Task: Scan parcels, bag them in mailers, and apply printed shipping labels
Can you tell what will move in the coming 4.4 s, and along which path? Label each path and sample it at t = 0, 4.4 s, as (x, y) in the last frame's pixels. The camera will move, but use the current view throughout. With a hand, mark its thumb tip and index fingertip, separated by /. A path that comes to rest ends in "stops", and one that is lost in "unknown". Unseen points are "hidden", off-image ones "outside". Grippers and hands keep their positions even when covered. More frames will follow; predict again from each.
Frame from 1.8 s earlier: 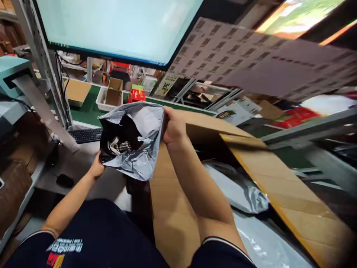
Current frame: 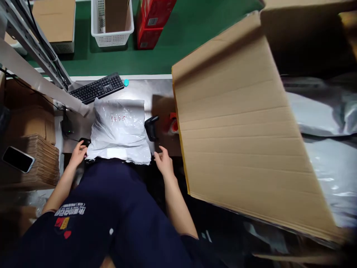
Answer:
grey plastic mailer parcel: (119, 132) (118, 143)
left hand: (87, 148)/(84, 141) (71, 125)/(71, 130)
right hand: (154, 153)/(158, 147) (151, 137)/(152, 142)

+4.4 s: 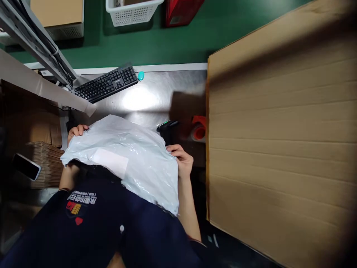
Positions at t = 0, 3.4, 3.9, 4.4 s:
grey plastic mailer parcel: (126, 158) (148, 101) (141, 101) (142, 123)
left hand: (72, 138)/(74, 138) (116, 142)/(102, 115) (82, 93)/(85, 94) (99, 131)/(92, 127)
right hand: (166, 153)/(167, 156) (195, 59)/(194, 72) (204, 68)/(202, 81) (199, 132)/(193, 135)

